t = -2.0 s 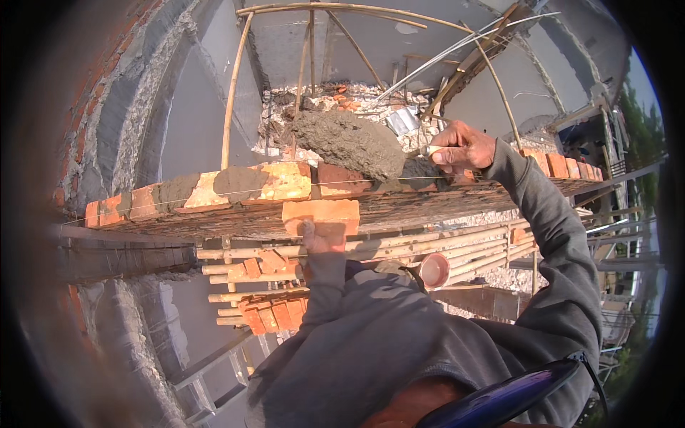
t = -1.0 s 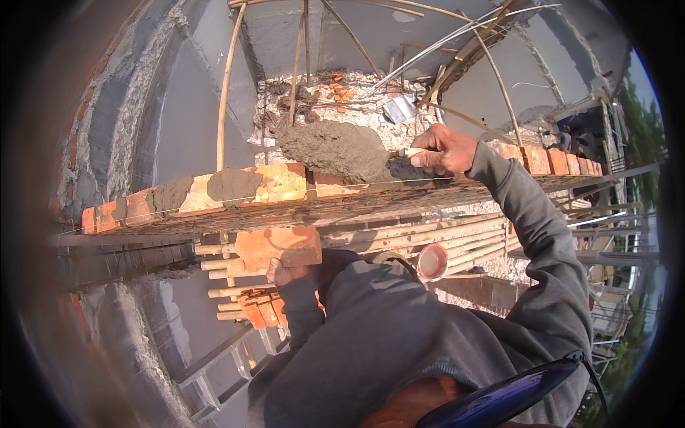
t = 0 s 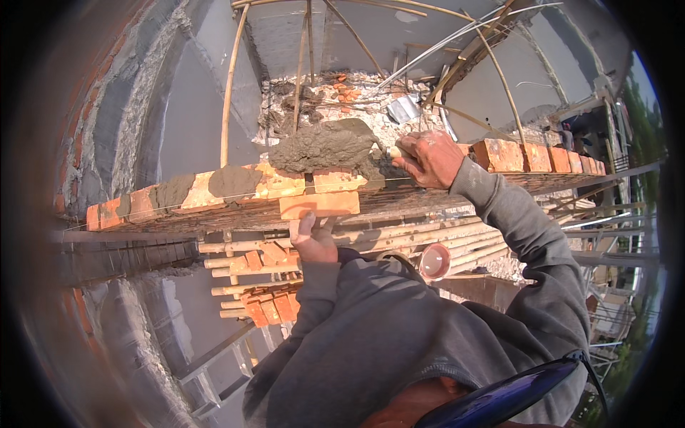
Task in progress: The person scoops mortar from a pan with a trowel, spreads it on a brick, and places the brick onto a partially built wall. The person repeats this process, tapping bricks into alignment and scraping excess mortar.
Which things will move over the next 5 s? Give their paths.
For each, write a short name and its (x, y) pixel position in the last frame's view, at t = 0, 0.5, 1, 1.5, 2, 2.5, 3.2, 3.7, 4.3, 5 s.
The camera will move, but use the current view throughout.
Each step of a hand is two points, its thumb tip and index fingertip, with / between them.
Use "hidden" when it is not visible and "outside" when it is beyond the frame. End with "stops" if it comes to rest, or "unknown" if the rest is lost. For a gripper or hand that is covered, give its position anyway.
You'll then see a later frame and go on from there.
steel trowel with wooden handle: (353, 141) (359, 150) (385, 149) (389, 226) (408, 221) (410, 300) (385, 290) (386, 280) (381, 279) (374, 277)
orange clay brick: (319, 205) (319, 206) (315, 207) (296, 222) (304, 235) (331, 244) (328, 270) (319, 260) (321, 254) (325, 246)
left hand: (307, 215)/(305, 207) (304, 217)/(301, 210) (302, 214)/(303, 205) (290, 227)/(293, 221) (286, 239)/(291, 221) (326, 229)/(334, 228) (330, 261)/(333, 258) (321, 247)/(325, 251) (349, 240)/(349, 242) (347, 241)/(343, 244)
right hand: (400, 165)/(408, 154) (422, 165)/(416, 152) (427, 170)/(424, 158) (432, 265)/(435, 244) (428, 265)/(432, 254) (400, 321)/(403, 320) (365, 300)/(368, 303) (379, 278)/(382, 281) (535, 312)/(547, 307) (364, 282)/(364, 289)

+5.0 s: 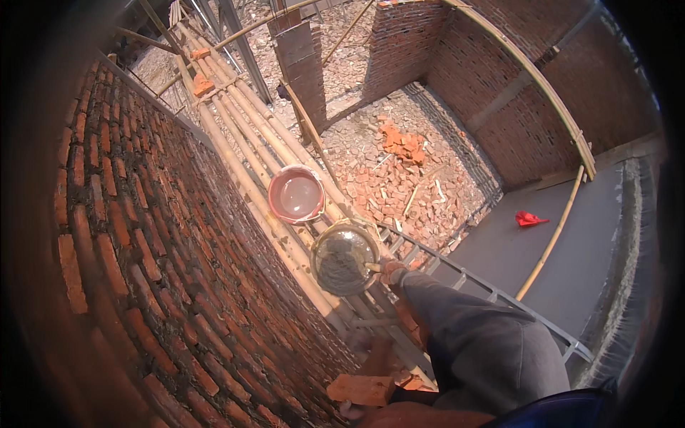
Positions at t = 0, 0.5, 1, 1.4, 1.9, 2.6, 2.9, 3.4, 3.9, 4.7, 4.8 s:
steel trowel with wooden handle: (362, 265) (360, 260) (360, 263) (361, 263) (354, 264) (376, 258) (311, 382) hidden hidden hidden hidden
orange clay brick: (361, 389) (357, 391) (355, 392) (357, 395) (358, 391) (350, 397) (356, 425) outside outside outside outside
left hand: (339, 372)/(345, 356) (337, 376)/(344, 360) (335, 382)/(343, 367) (336, 392)/(345, 378) (338, 385)/(349, 371) (328, 413)/(330, 386) outside/(328, 416) outside outside outside outside
right hand: (375, 280)/(383, 267) (377, 278)/(379, 270) (371, 278)/(374, 276) (372, 268)/(374, 258) (372, 285)/(376, 277) (440, 255)/(433, 241) (429, 340)/(402, 294) unknown

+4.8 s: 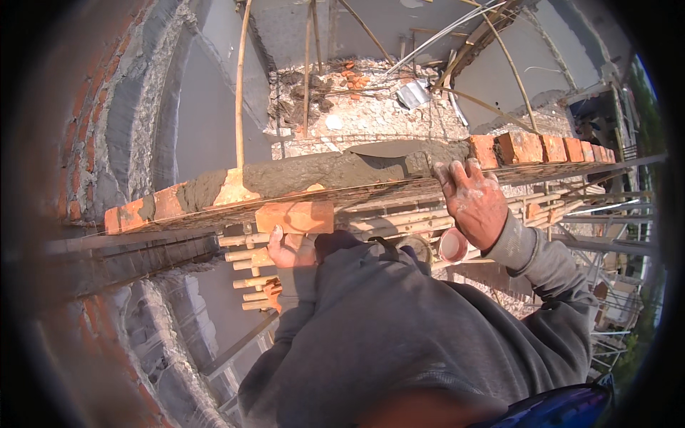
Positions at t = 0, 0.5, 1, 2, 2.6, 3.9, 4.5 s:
steel trowel with wooden handle: (398, 150) (297, 219) (461, 210) (448, 280) (460, 182) (452, 121) (424, 122)
orange clay brick: (294, 217) (259, 271) (210, 209) (430, 150) (432, 157) (437, 159) (437, 160)
left hand: (279, 229)/(280, 209) (241, 292)/(238, 266) (151, 230)/(156, 173) (440, 165)/(436, 136) (407, 181)/(436, 132) (393, 189)/(406, 188) (395, 195)/(409, 188)
right hand: (455, 198)/(442, 164) (341, 253)/(335, 236) (466, 256)/(469, 243) (419, 310)/(426, 308) (467, 220)/(449, 211) (487, 125)/(485, 120) (461, 111)/(462, 103)

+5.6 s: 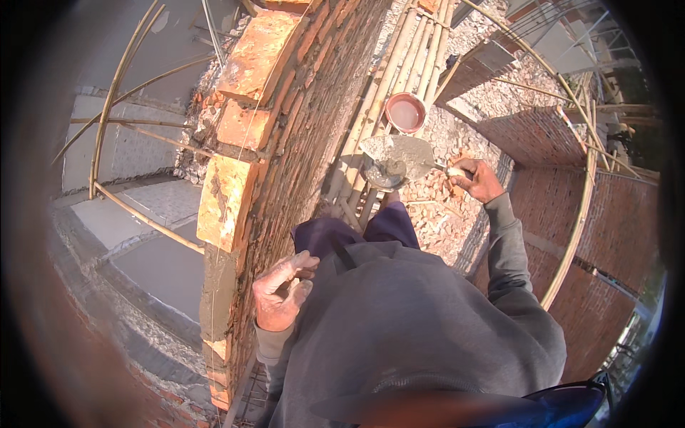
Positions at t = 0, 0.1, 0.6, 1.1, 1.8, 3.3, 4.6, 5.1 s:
steel trowel with wooden handle: (410, 158) (412, 164) (401, 163) (405, 169) (396, 173) (403, 184) (177, 327) (191, 334)
orange clay brick: hidden hidden (373, 241) (373, 241) (372, 238) (354, 228) (301, 337) (303, 334)
left hand: (308, 282)/(307, 262) (323, 248)/(319, 224) (342, 234)/(335, 228) (371, 253)/(363, 242) (385, 259)/(383, 255) (334, 224)/(352, 225) (306, 350)/(291, 333) (308, 345)/(297, 332)
right hand: (451, 179)/(455, 173) (435, 190)/(441, 181) (410, 172)/(409, 170) (410, 196)/(411, 191) (393, 194)/(395, 191) (405, 205)/(407, 204) (178, 311)/(187, 285) (211, 314)/(200, 318)

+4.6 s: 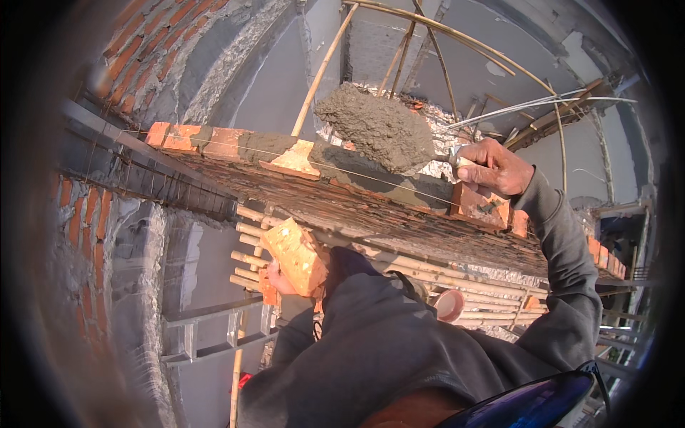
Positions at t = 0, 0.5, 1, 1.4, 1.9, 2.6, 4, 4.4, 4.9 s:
steel trowel with wooden handle: (398, 139) (321, 125) (347, 134) (432, 147) (559, 224) (548, 316) (461, 190) (443, 194) (506, 180)
orange clay brick: (294, 257) (282, 254) (204, 230) (170, 185) (383, 130) (430, 186) (417, 184) stops
left hand: (270, 260)/(281, 239) (261, 258)/(271, 243) (186, 251)/(200, 210) (142, 207)/(157, 160) (358, 142)/(382, 109) (410, 195)/(430, 161) (378, 191)/(402, 159) (379, 195)/(409, 161) (373, 192)/(402, 158)
right hand: (459, 170)/(472, 184) (385, 175)/(377, 159) (392, 208)/(386, 197) (476, 215)/(462, 174) (535, 290)/(547, 265) (510, 352)/(524, 341) (417, 251)/(418, 242) (419, 240)/(413, 241) (511, 244)/(522, 227)

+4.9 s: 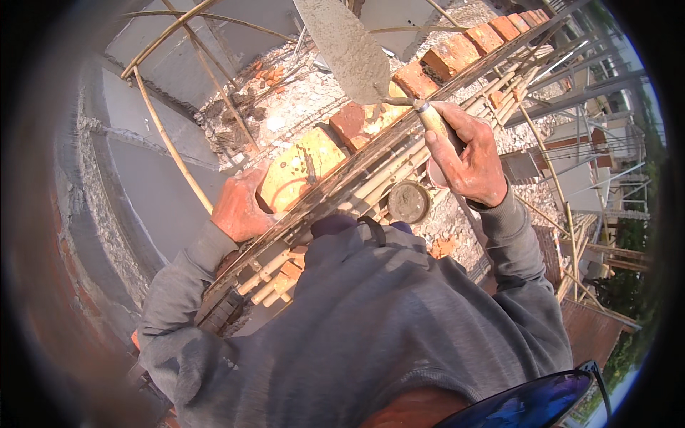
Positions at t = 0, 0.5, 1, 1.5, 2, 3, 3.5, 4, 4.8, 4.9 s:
steel trowel with wooden handle: (364, 73) (335, 70) (266, 140) (221, 198) (283, 119) (414, 209) stops
orange clay brick: hidden hidden hidden hidden hidden hidden (487, 224) (472, 240) (500, 249) (483, 241)
left hand: (281, 214)/(268, 161) (234, 188)/(228, 159) (266, 365)/(266, 363) (307, 300)/(306, 297) (310, 290)/(309, 288) (406, 207)/(414, 207) (487, 222)/(486, 226) (431, 214)/(437, 216) (426, 234)/(447, 220) (418, 239)/(447, 233)
right hand: (430, 135)/(424, 107) (383, 49)/(379, 46) (297, 98)/(290, 97) (247, 155)/(259, 133) (400, 78)/(373, 66) (410, 222)/(410, 223) (361, 270)/(370, 284) (355, 263)/(364, 273) (426, 268)/(423, 264) (424, 255)/(421, 252)

